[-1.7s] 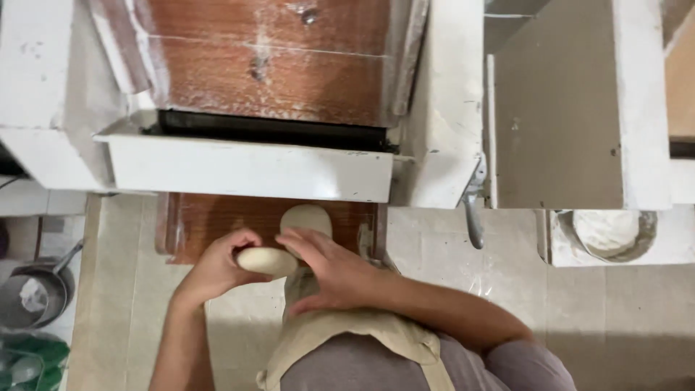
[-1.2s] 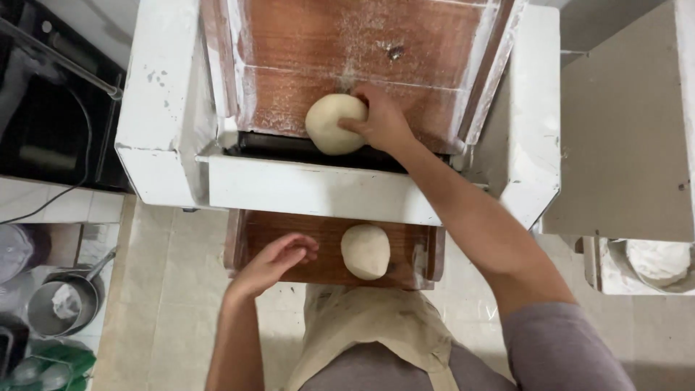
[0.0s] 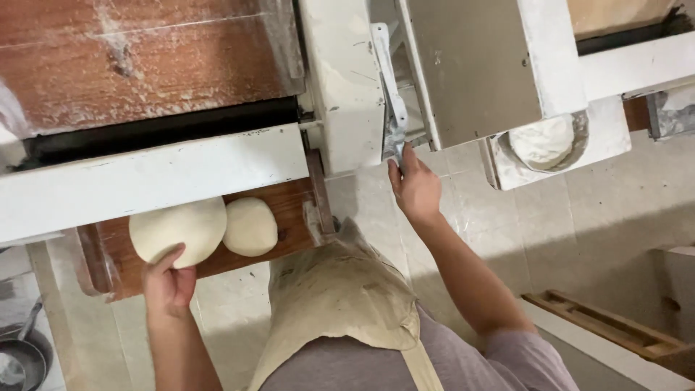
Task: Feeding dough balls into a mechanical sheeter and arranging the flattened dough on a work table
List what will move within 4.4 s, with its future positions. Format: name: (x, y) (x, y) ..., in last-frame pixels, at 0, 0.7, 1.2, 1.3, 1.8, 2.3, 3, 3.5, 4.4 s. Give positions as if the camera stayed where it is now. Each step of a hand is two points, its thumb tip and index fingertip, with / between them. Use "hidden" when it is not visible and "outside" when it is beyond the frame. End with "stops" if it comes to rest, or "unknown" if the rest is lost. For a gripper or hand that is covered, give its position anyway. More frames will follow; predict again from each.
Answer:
dough piece: (178, 229) (189, 255) (41, 118) (53, 62) (33, 106) (100, 140) (173, 275) (138, 308) (2, 61)
gray metal sheeter lever: (397, 147) (405, 155) (405, 155) (405, 155) (405, 155) (405, 155) (420, 141) (419, 158) (419, 158)
left hand: (181, 246)/(163, 225) (186, 272)/(163, 243) (38, 303)/(99, 283) (93, 276)/(132, 264) (156, 186)/(161, 179) (166, 205)/(170, 182) (203, 293)/(181, 264) (198, 287)/(181, 255) (89, 280)/(117, 257)
right hand: (395, 165)/(406, 147) (354, 201)/(350, 169) (34, 69)/(27, 27) (50, 21)/outside (150, 142)/(139, 122) (391, 181)/(421, 145) (425, 157)/(423, 133) (309, 248)/(294, 209) outside

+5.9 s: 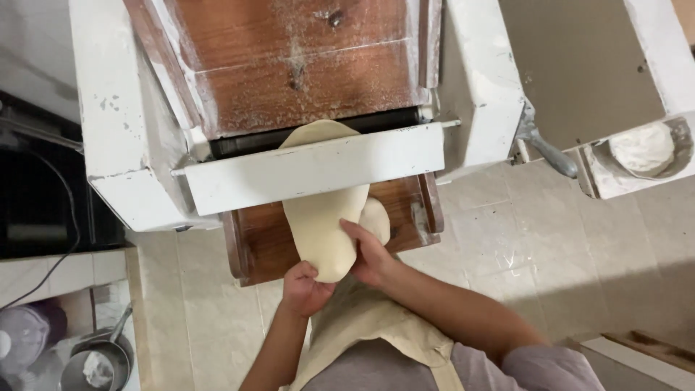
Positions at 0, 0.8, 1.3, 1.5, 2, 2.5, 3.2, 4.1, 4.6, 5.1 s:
dough piece: (325, 212) outside outside outside outside outside outside outside outside hidden
left hand: (316, 271)/(329, 238) (463, 318)/(481, 338) outside outside outside outside outside outside (533, 338)/(526, 327) (383, 218)/(385, 206)
right hand: (340, 216)/(330, 219) outside outside outside outside outside outside outside outside (576, 337)/(572, 314)

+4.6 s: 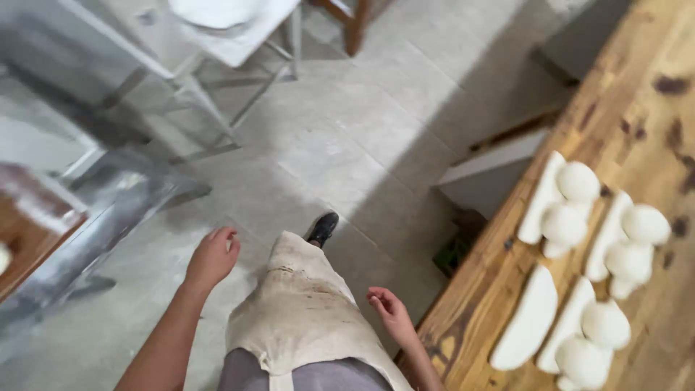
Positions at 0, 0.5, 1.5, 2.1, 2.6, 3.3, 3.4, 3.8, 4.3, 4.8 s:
dough piece: (3, 258) (36, 245) (61, 258) outside outside outside outside outside outside outside
gray metal sheeter lever: hidden outside outside (6, 81) (6, 81) (6, 81) (6, 81) (9, 82) (17, 54) outside
left hand: (235, 240)/(236, 232) outside outside outside outside outside outside outside outside outside
right hand: (372, 296)/(367, 291) (168, 226)/(164, 206) (14, 94)/outside outside outside outside outside (3, 103)/(12, 66) (23, 66)/(11, 46) outside

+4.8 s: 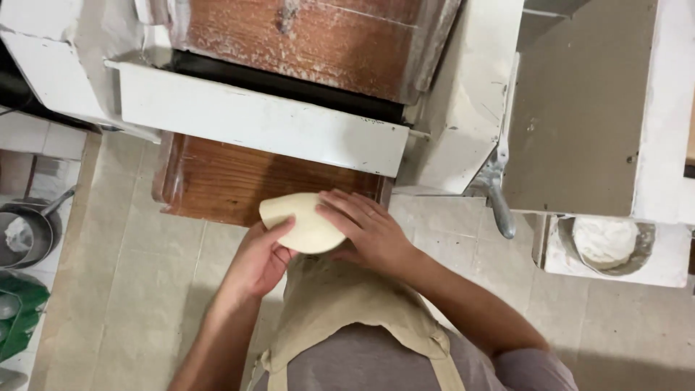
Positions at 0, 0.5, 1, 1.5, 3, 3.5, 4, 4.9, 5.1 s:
dough piece: (304, 222) (328, 35) (300, 63) (307, 101) (276, 180) outside outside (277, 55) (280, 115)
left hand: (290, 214)/(295, 205) (201, 193)/(229, 192) (287, 168)/(284, 151) (313, 165)/(312, 146) (227, 214)/(287, 210) (235, 177)/(257, 176) (294, 143)/(296, 144) (301, 160)/(305, 156) (289, 193)/(296, 192)
right hand: (323, 257)/(321, 209) outside (340, 89)/(337, 76) (446, 229)/(449, 207) (309, 172)/(304, 163) outside outside (314, 156)/(341, 168) (310, 172)/(306, 175)

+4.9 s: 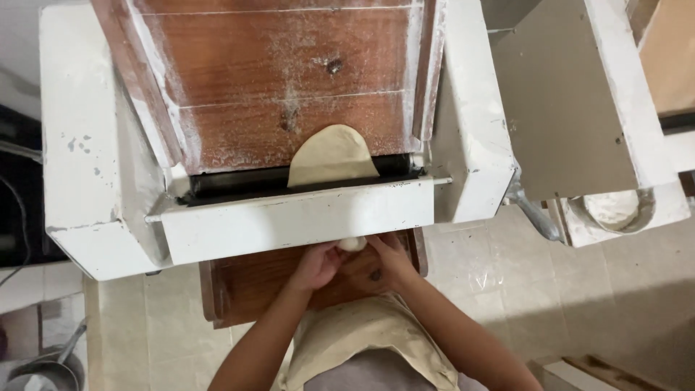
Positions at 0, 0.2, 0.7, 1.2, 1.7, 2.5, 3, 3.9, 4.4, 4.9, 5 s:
dough piece: (333, 168) (343, 218) (377, 267) outside outside outside outside outside outside outside outside
left hand: (340, 229)/(341, 223) (340, 263)/(344, 259) (330, 317)/(339, 315) (414, 332)/(421, 345) outside outside outside outside outside outside outside
right hand: (360, 225)/(377, 222) (355, 239)/(347, 240) (368, 309)/(357, 302) outside outside outside outside outside outside outside outside

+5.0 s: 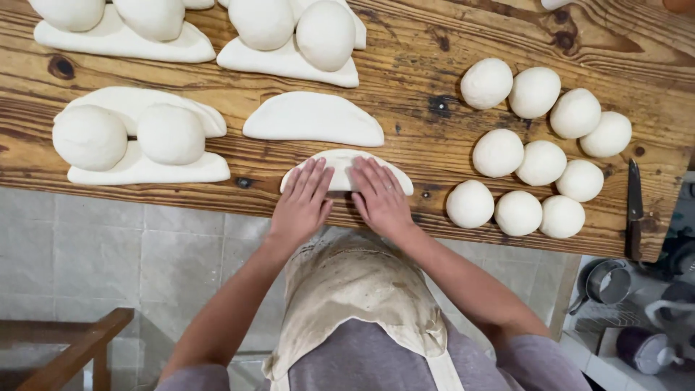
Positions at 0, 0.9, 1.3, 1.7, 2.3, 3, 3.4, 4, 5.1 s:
dough piece: (345, 171) (347, 172) (313, 170) (314, 166) (309, 172) stops
round dough ball: (485, 83) (485, 83) (485, 83) (485, 83) (485, 83) (485, 83) (474, 89) (452, 138) (379, 155)
left hand: (333, 197)/(330, 167) (317, 193)/(300, 174) (265, 179)/(252, 162) (282, 185)/(274, 150) (273, 201)/(274, 191) (289, 184)/(268, 158) (279, 182)/(261, 155) (259, 197)/(246, 181) (250, 231)/(231, 219)
right hand: (351, 192)/(350, 166) (373, 193)/(387, 174) (359, 175)/(367, 159) (357, 170)/(351, 150) (495, 60)/(494, 57) (551, 147)/(552, 137) (490, 66)/(506, 52) (457, 108)/(458, 102) (367, 167)/(375, 135)

